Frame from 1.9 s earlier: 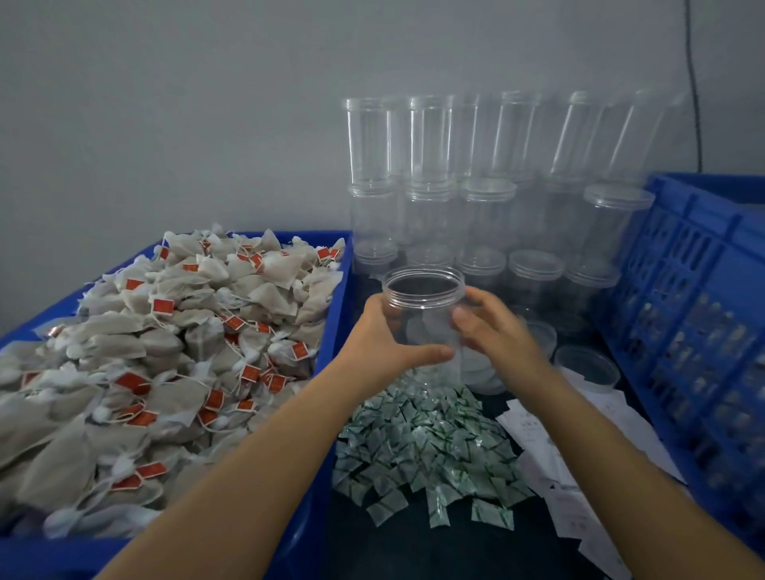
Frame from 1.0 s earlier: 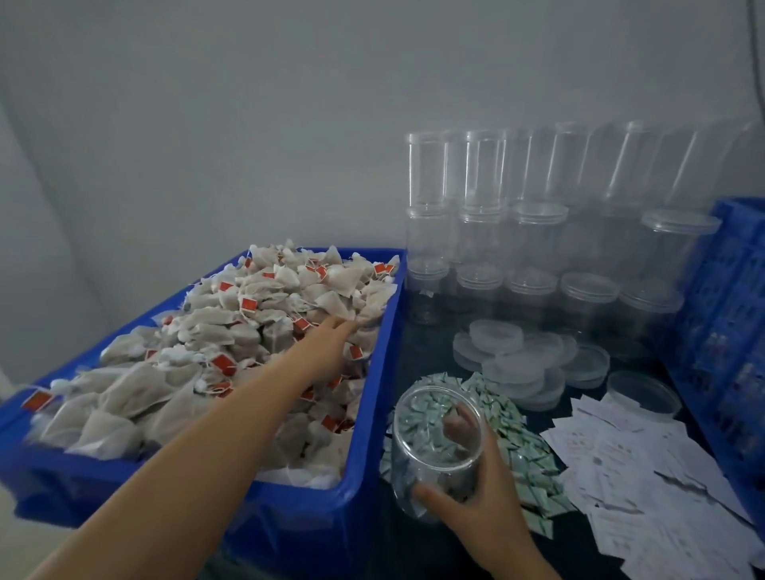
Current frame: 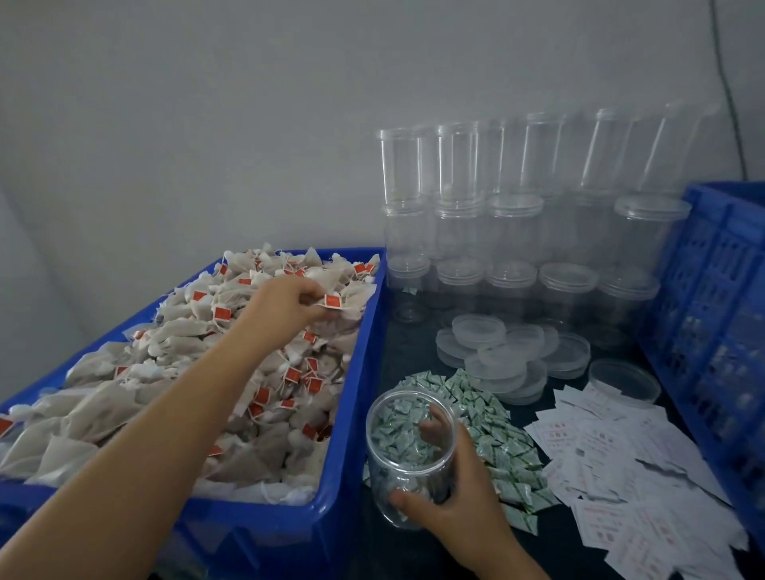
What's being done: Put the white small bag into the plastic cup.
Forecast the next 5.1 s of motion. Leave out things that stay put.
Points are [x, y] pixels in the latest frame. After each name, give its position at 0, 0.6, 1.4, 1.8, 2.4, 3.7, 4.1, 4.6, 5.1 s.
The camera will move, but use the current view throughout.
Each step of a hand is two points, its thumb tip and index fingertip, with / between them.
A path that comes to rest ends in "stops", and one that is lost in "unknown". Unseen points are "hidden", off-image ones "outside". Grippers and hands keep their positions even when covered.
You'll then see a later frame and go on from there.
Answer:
white tea bag with red tag: [331, 307] [409, 417] hidden hidden [412, 495] stops
white tea bag with red tag: hidden hidden hidden hidden hidden hidden [295, 355] [351, 340] [393, 412]
left hand: [337, 307]/[330, 308] [420, 402]/[420, 400] [422, 472]/[425, 449] [418, 464]/[424, 440] [365, 337]/[377, 336] [273, 362]/[273, 353] [291, 346]/[289, 345] [332, 334]/[348, 315] [382, 399]/[402, 391]

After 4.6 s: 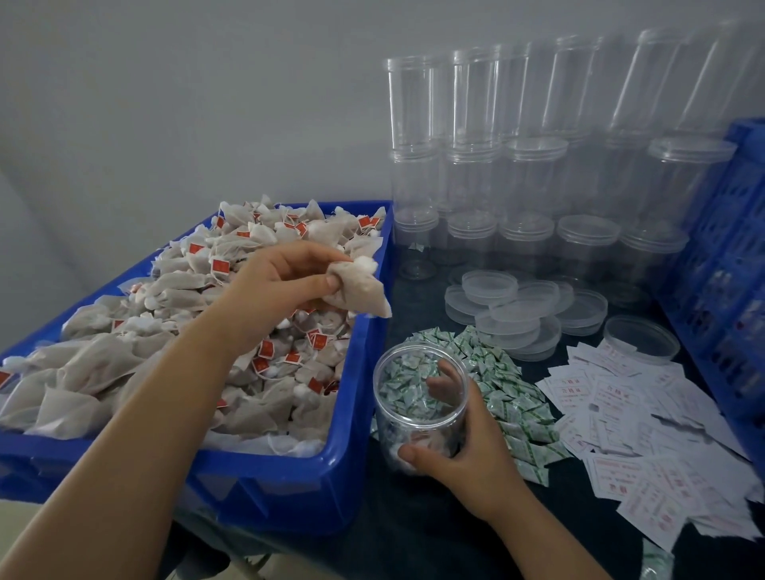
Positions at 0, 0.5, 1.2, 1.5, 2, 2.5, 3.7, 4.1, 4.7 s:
white tea bag with red tag: [359, 288] [403, 364] [429, 416] [427, 421] [428, 425] [427, 423] [429, 421] hidden hidden
white tea bag with red tag: hidden hidden hidden hidden hidden hidden [392, 318] [435, 386] [441, 395]
left hand: [337, 281]/[355, 260] [391, 351]/[413, 342] [437, 397]/[435, 397] [405, 315]/[403, 316] [308, 309]/[299, 287] [295, 311]/[298, 293] [396, 309]/[391, 300] [444, 381]/[437, 366] [451, 382]/[430, 380]

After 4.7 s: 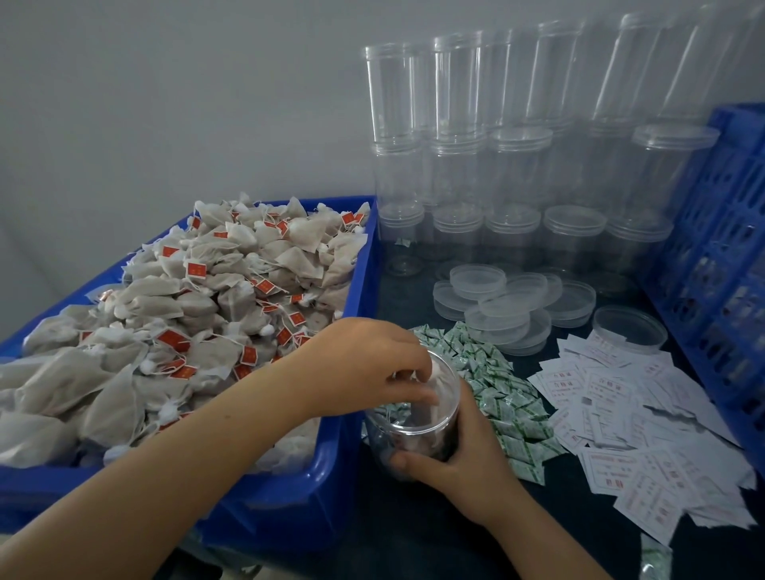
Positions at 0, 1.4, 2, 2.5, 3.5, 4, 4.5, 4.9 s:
white tea bag with red tag: hidden hidden hidden [242, 294] [427, 402] [420, 407] [413, 413] [413, 413]
left hand: [442, 386]/[421, 383] [220, 359]/[210, 354] [216, 342]/[210, 356] [235, 268]/[235, 282] [408, 404]/[415, 414] [411, 426]/[410, 413] [352, 355]/[347, 357] [211, 374]/[212, 332]
right hand: [387, 460]/[412, 361] [385, 479]/[420, 375] [386, 474]/[421, 372] [387, 470]/[423, 369] [377, 466]/[413, 361] [385, 471]/[421, 356] [379, 468]/[415, 360] [378, 474]/[415, 357]

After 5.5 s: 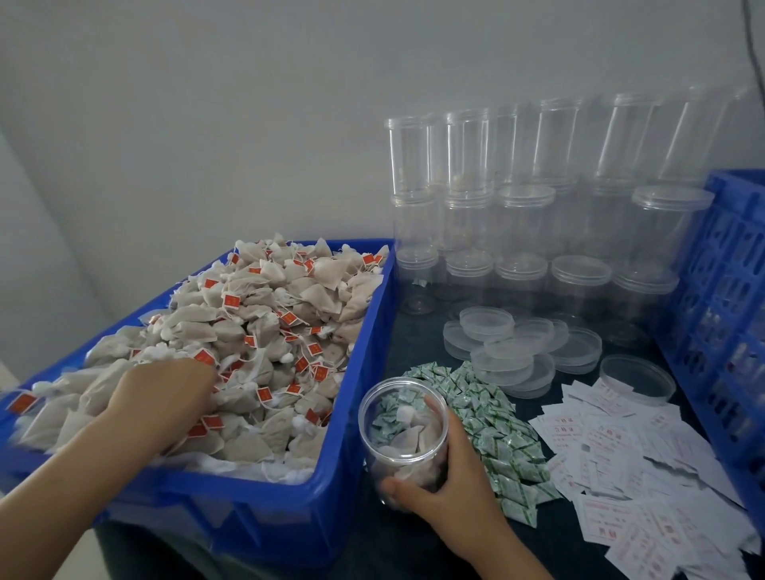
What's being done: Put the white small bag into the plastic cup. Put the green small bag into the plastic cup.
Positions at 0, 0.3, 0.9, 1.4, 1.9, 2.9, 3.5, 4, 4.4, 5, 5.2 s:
clear plastic cup: [404, 444] [403, 444] [405, 445] [407, 450] [407, 449] [475, 466] [466, 472] [468, 473] [468, 472] [474, 482] [474, 482]
white tea bag with red tag: hidden hidden [315, 334] [412, 422] [417, 433] [471, 458] [465, 466] [466, 467] [468, 467] [475, 480] [477, 479]
small green sachet: hidden hidden hidden hidden hidden hidden hidden hidden [452, 359] [479, 436] [493, 475]
left hand: [218, 387]/[216, 379] [215, 371]/[205, 381] [312, 318]/[314, 327] [412, 392]/[416, 391] [403, 402]/[408, 405] [431, 389]/[432, 389] [429, 391]/[428, 395] [443, 396]/[439, 395] [460, 370]/[457, 357] [480, 442]/[483, 440] [469, 440]/[462, 466]
right hand: [375, 496]/[419, 392] [378, 497]/[415, 396] [382, 496]/[417, 395] [380, 494]/[415, 393] [378, 498]/[415, 394] [440, 544]/[475, 425] [432, 547]/[474, 429] [434, 546]/[474, 427] [439, 539]/[474, 425] [446, 529]/[474, 421] [445, 526]/[473, 427]

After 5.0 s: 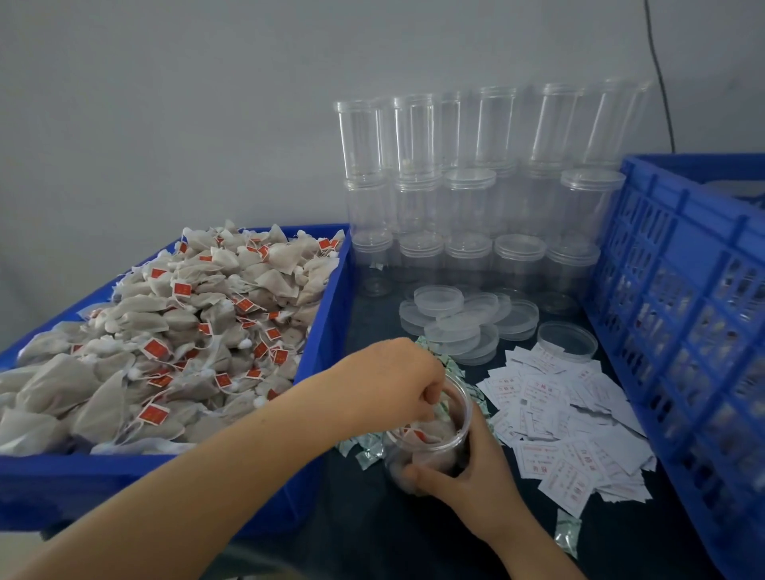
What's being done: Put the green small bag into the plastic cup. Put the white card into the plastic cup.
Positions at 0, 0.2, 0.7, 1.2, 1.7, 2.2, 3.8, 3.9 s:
clear plastic cup: [427, 437] [427, 436] [433, 429] [557, 481] [576, 471] [578, 470] [578, 477] [585, 474]
white tea bag with red tag: [428, 435] [429, 433] [433, 426] [553, 475] [570, 461] [574, 460] [570, 493] [574, 497]
small green sachet: [431, 396] [442, 427] [436, 440] [564, 498] [585, 482] [591, 478] hidden hidden
white printed card: hidden hidden hidden hidden hidden [545, 386] [588, 444] [594, 452]
left hand: [430, 400]/[433, 399] [421, 399]/[414, 422] [473, 347]/[476, 354] [538, 394]/[525, 375] [550, 391]/[532, 386] [544, 384]/[532, 381] [597, 405]/[613, 377] [566, 399]/[596, 345]
right hand: [403, 480]/[426, 384] [403, 477]/[425, 389] [407, 484]/[439, 387] [527, 576]/[546, 444] [544, 535]/[585, 430] [556, 529]/[589, 425] [540, 519]/[600, 410] [565, 529]/[655, 389]

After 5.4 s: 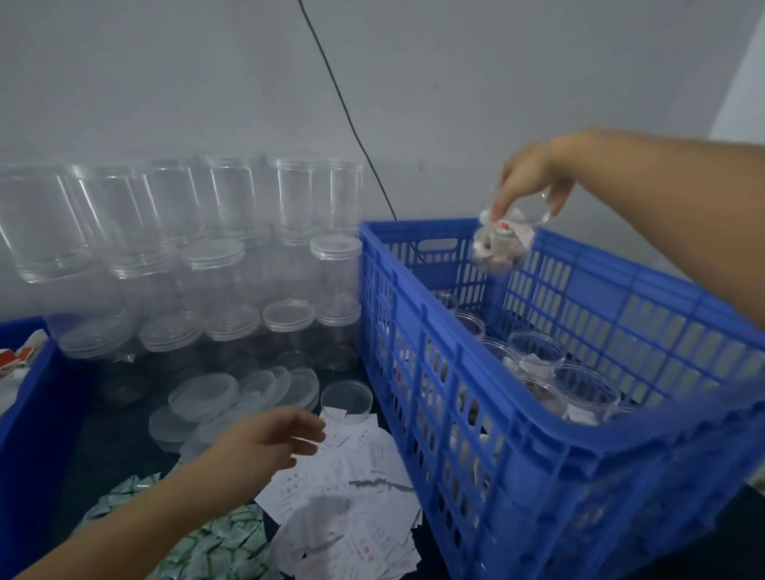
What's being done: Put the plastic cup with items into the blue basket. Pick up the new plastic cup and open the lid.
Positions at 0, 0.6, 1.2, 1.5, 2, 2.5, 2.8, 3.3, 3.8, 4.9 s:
clear plastic cup: [509, 227] [499, 325] [469, 330] hidden hidden hidden hidden hidden hidden hidden
clear plastic cup: [337, 279] [337, 279] [337, 279] [337, 279] [334, 279] [335, 278] [287, 285] [157, 458] [132, 496] [147, 493]
round translucent lid: [336, 246] [336, 246] [336, 246] [336, 246] [328, 244] [329, 244] [277, 243] [196, 447] [179, 480] [192, 475]
left hand: [276, 459]/[319, 438] [342, 403]/[387, 388] [312, 408]/[355, 400] [246, 415]/[293, 403] [157, 459]/[198, 439] [169, 463]/[208, 450] [209, 436]/[194, 380] [172, 546]/[110, 426] [170, 531]/[141, 421] [178, 556]/[140, 425]
right hand: [497, 226]/[507, 197] [493, 328]/[487, 291] [486, 311]/[488, 302] [417, 199]/[416, 202] [306, 256]/[344, 227] [310, 261]/[339, 231] [243, 262]/[280, 230] [115, 402]/[150, 452] [134, 436]/[139, 460] [131, 453]/[183, 411]

